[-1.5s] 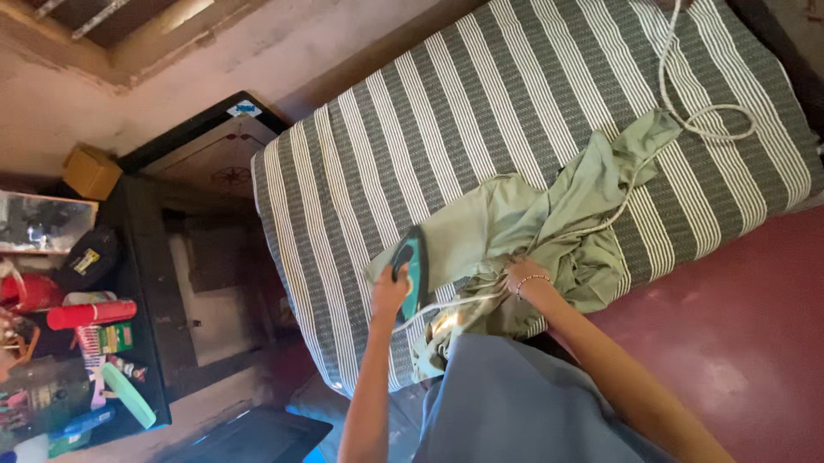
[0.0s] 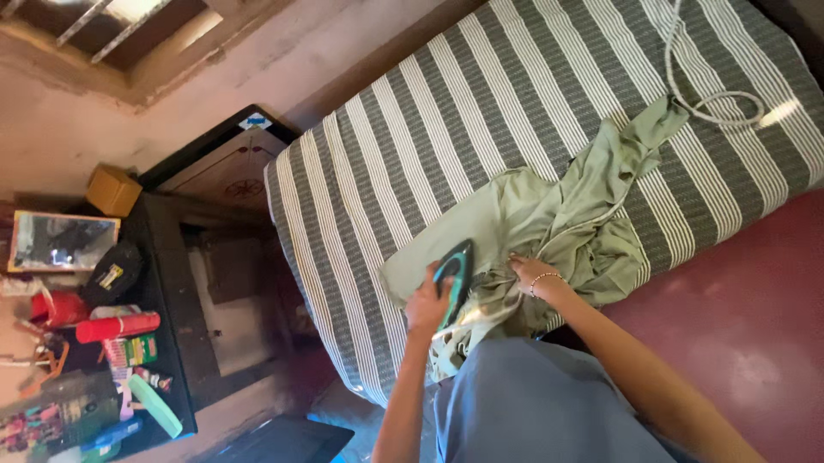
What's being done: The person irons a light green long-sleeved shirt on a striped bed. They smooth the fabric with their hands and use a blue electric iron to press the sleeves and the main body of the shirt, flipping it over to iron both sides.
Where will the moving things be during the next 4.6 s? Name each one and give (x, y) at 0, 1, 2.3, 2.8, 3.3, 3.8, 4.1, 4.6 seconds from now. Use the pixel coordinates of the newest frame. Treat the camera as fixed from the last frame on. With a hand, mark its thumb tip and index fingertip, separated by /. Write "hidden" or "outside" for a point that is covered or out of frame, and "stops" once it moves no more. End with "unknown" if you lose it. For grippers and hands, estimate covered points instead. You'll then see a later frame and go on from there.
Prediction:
blue electric iron: (451, 283) (487, 237) (444, 275) (438, 267) (448, 254) (469, 237) (426, 260) (417, 285)
left hand: (448, 276)/(434, 261) (490, 231)/(478, 214) (444, 277)/(438, 255) (444, 274)/(445, 250) (451, 255)/(450, 234) (474, 231)/(467, 213) (425, 253)/(417, 235) (415, 276)/(397, 264)
right hand: (522, 280)/(508, 261) (522, 293)/(510, 268) (525, 290)/(511, 267) (525, 293)/(513, 267) (531, 302)/(517, 272) (516, 266)/(520, 250) (518, 277)/(516, 246) (521, 271)/(517, 242)

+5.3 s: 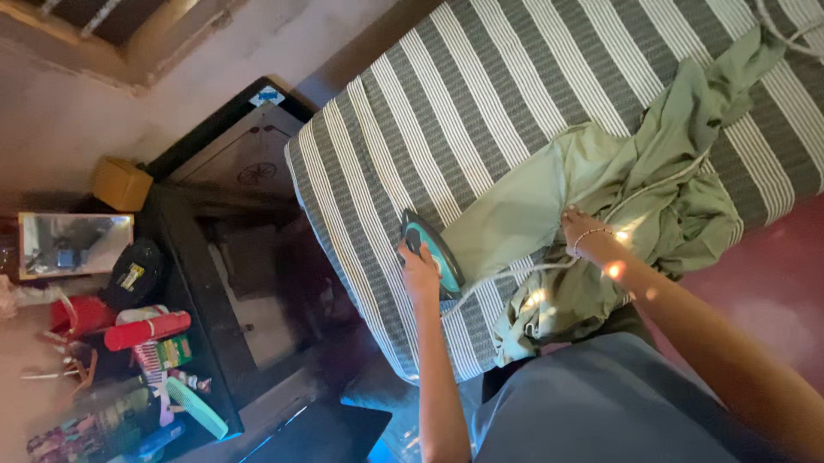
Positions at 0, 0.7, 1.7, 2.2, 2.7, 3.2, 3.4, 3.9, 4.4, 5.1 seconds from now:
blue electric iron: (430, 255) (461, 287) (538, 179) (538, 232) outside outside outside outside outside outside
light green long-sleeved shirt: (618, 199) (618, 199) (618, 199) (618, 199) (618, 199) (618, 199) (618, 199) (618, 199) (597, 172) (561, 127)
left hand: (426, 250)/(406, 245) (459, 284)/(438, 270) (528, 172)/(507, 158) (532, 240)/(528, 217) outside (639, 206)/(626, 199) (624, 213)/(612, 204) (550, 196)/(529, 180) (490, 162)/(484, 159) (404, 109)/(400, 101)
right hand: (575, 242)/(566, 216) (576, 247)/(564, 212) (577, 253)/(559, 224) (592, 253)/(589, 247) (812, 126)/(815, 101) outside outside outside outside outside

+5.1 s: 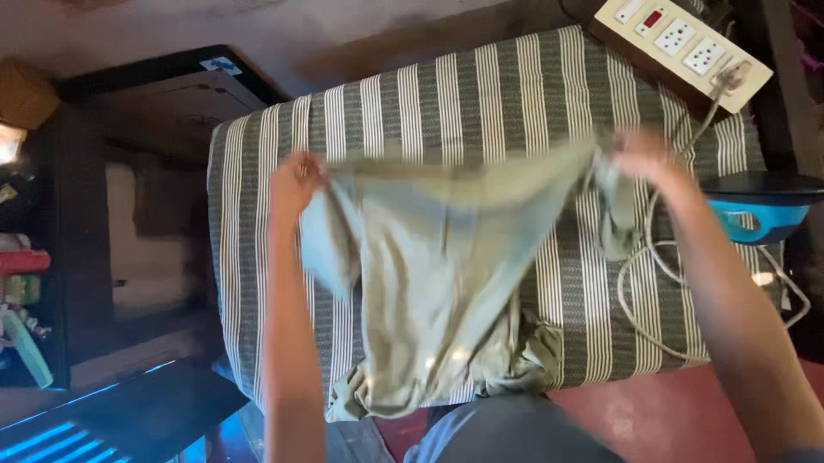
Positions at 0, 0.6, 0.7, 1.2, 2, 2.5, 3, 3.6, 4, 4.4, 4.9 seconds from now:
light green long-sleeved shirt: (438, 264) (455, 215) (452, 215) (472, 210) (499, 223) (509, 217) (511, 242) (530, 245) (521, 274) (509, 268) (544, 239)
left hand: (314, 168)/(314, 158) (383, 293)/(361, 278) (387, 295)/(364, 285) (444, 298)/(446, 293) (522, 401)/(522, 385) (535, 366)/(533, 360) outside/(526, 451) (548, 390)/(544, 390) (464, 422)/(466, 426) (516, 435)/(523, 424) (557, 364)/(556, 350)
right hand: (603, 163)/(608, 153) (507, 290)/(527, 289) (501, 297)/(509, 296) (550, 277)/(561, 274) (566, 286)/(558, 281) (582, 349)/(586, 328) outside/(575, 425) (631, 373)/(623, 368) (669, 387)/(668, 375) (526, 369)/(508, 376) (595, 449)/(577, 405)

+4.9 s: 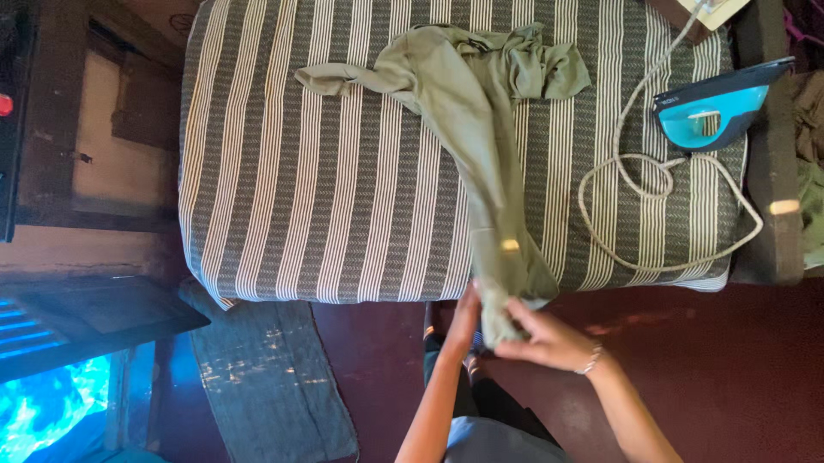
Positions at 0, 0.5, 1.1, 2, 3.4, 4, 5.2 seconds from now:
light green long-sleeved shirt: (487, 161) (458, 186) (490, 196) (505, 187) (463, 210) (479, 213) (438, 171)
left hand: (489, 301)/(491, 293) (393, 309)/(454, 296) (452, 329)/(451, 327) (488, 285)/(461, 280) (345, 320)/(339, 313) (383, 101)/(381, 85) (359, 235)/(344, 226)
right hand: (503, 350)/(495, 316) (504, 279)/(507, 290) (606, 244)/(632, 216) (600, 238)/(598, 225) (552, 280)/(570, 264) (538, 118)/(553, 107) (549, 235)/(565, 228)

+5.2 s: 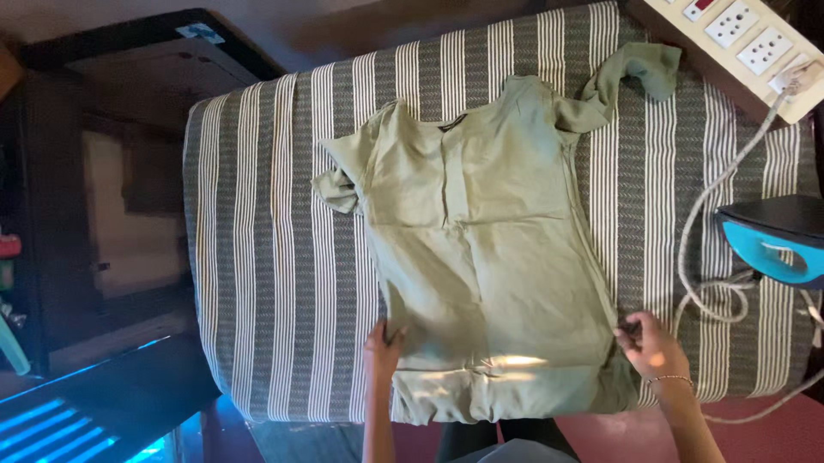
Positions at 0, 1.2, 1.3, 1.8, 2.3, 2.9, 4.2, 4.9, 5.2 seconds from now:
blue electric iron: (779, 240) (779, 240) (779, 240) (779, 240) (779, 240) (779, 240) (779, 240) (779, 240) outside
light green long-sleeved shirt: (479, 251) (484, 262) (484, 270) (491, 269) (486, 247) (478, 241) (487, 251) stops
left hand: (401, 331)/(384, 321) (392, 405)/(382, 403) (361, 342)/(367, 342) (339, 198)/(327, 186) (264, 158)/(238, 145) (368, 130)/(359, 128) (460, 242)/(449, 215) (482, 282)/(464, 258) (488, 287)/(471, 261)
right hand: (614, 332)/(631, 319) (611, 400)/(626, 394) (607, 341)/(615, 328) (595, 153)/(602, 116) (624, 129)/(616, 87) (612, 85)/(623, 68) (466, 269)/(469, 232) (771, 282)/outside (807, 248)/outside

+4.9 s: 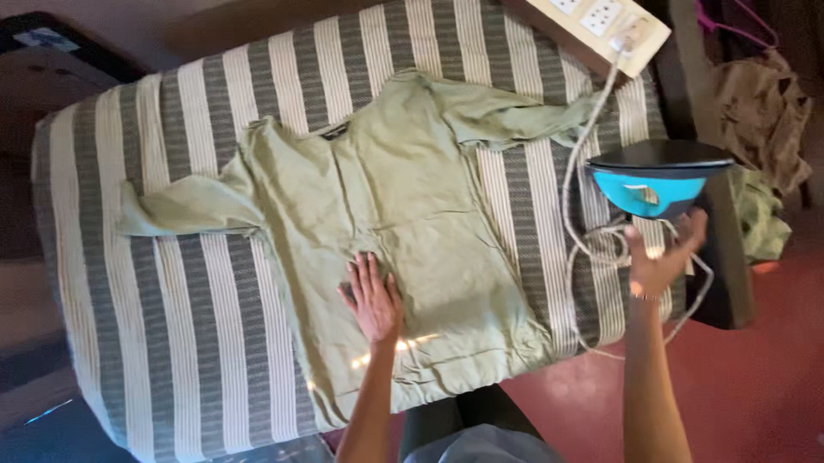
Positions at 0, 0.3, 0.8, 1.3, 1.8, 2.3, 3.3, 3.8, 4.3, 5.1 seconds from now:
blue electric iron: (654, 180) (665, 181) (670, 180) (667, 182) (736, 190) (483, 221) (439, 126) (454, 190) (481, 258) (470, 196)
right hand: (631, 229)/(696, 215) (652, 195)/(675, 182) (648, 196)/(683, 183) (643, 209)/(680, 190) (747, 210)/(755, 207) (489, 220)/(488, 223) (430, 109)/(434, 121) (448, 184)/(455, 197) (477, 262)/(480, 265) (465, 191)/(469, 203)

